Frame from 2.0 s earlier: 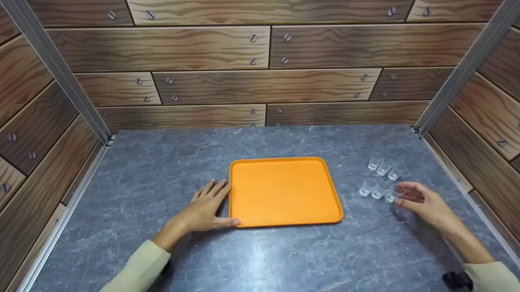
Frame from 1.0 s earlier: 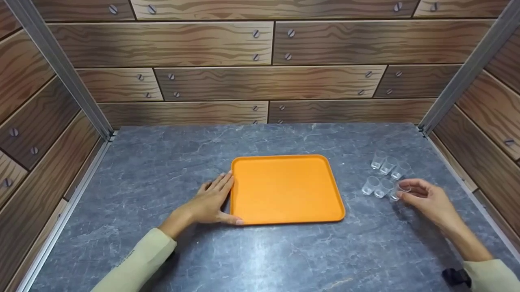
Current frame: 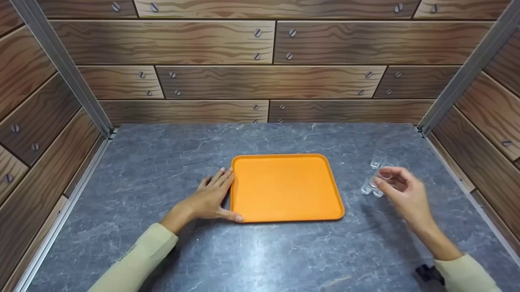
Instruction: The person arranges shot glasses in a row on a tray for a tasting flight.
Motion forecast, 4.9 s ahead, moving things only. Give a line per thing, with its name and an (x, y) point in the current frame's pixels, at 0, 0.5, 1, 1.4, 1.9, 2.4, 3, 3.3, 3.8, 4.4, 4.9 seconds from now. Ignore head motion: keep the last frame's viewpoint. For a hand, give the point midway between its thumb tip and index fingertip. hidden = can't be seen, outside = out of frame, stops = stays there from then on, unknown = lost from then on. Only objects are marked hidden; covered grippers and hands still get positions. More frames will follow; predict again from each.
clear shot glass: (379, 178) (345, 175) (316, 181) (297, 182) (278, 180) (258, 182) (246, 182) (242, 182) stops
right hand: (381, 179) (347, 177) (318, 182) (301, 182) (282, 181) (263, 182) (251, 185) (248, 184) (244, 185) (246, 183) (257, 184)

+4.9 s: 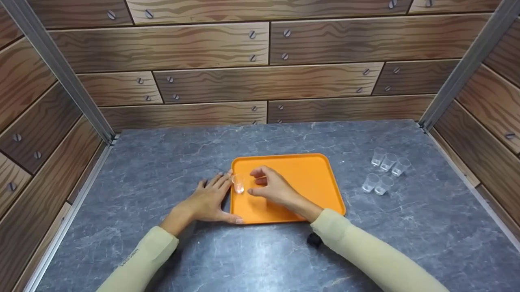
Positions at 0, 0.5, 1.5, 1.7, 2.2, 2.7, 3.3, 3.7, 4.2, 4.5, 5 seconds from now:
right hand: (257, 185) (265, 187) (294, 185) (302, 185) (325, 183) (355, 177) unknown

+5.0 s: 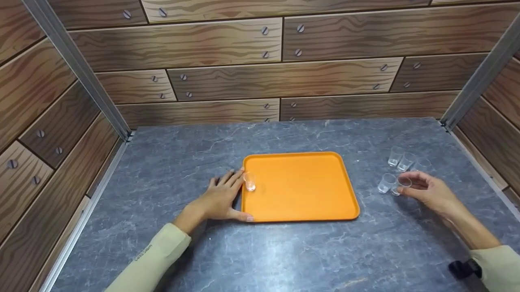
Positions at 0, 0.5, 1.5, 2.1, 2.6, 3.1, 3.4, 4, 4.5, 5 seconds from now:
clear shot glass: (401, 187) (402, 186) (413, 183) (406, 180) (391, 176) (376, 173) (364, 175) (343, 176) (324, 176) (302, 181)
right hand: (401, 187) (403, 185) (411, 180) (405, 177) (391, 176) (377, 171) (366, 172) (345, 174) (326, 174) (304, 180)

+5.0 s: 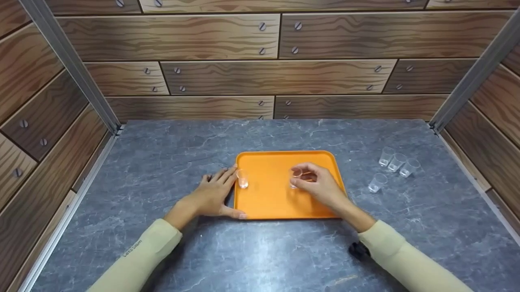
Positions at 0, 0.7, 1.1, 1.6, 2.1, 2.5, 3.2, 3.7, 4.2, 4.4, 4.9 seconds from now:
clear shot glass: (295, 178) (277, 180) (269, 181) stops
right hand: (298, 178) (280, 180) (273, 183) (271, 182) (270, 182) (270, 182) (278, 184) (287, 183) (298, 181) (303, 181) (317, 182)

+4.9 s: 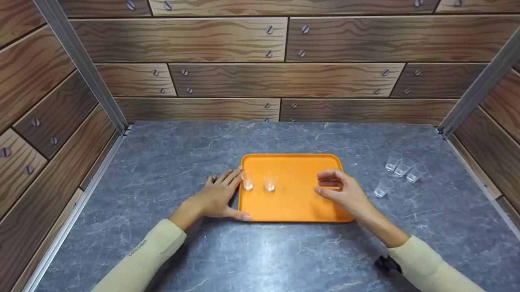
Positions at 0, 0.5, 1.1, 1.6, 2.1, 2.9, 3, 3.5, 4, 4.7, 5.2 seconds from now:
clear shot glass: (383, 187) (383, 187) (383, 187) (383, 187) (383, 187) (382, 188) (382, 188) (381, 190) (380, 192) (378, 188) (371, 185)
right hand: (322, 186) (338, 186) (369, 184) (387, 178) (387, 182) (385, 186) (384, 187) (383, 188) (383, 187) (379, 185) (372, 183)

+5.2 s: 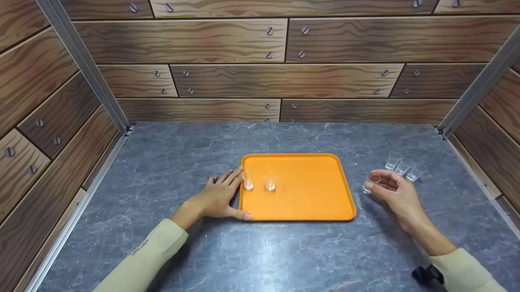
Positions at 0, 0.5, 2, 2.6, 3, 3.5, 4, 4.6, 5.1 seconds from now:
clear shot glass: (370, 184) (353, 181) (309, 180) (297, 181) (295, 181) stops
right hand: (372, 182) (356, 179) (311, 178) (301, 181) (298, 181) (297, 181) (297, 182) (298, 181) (306, 181)

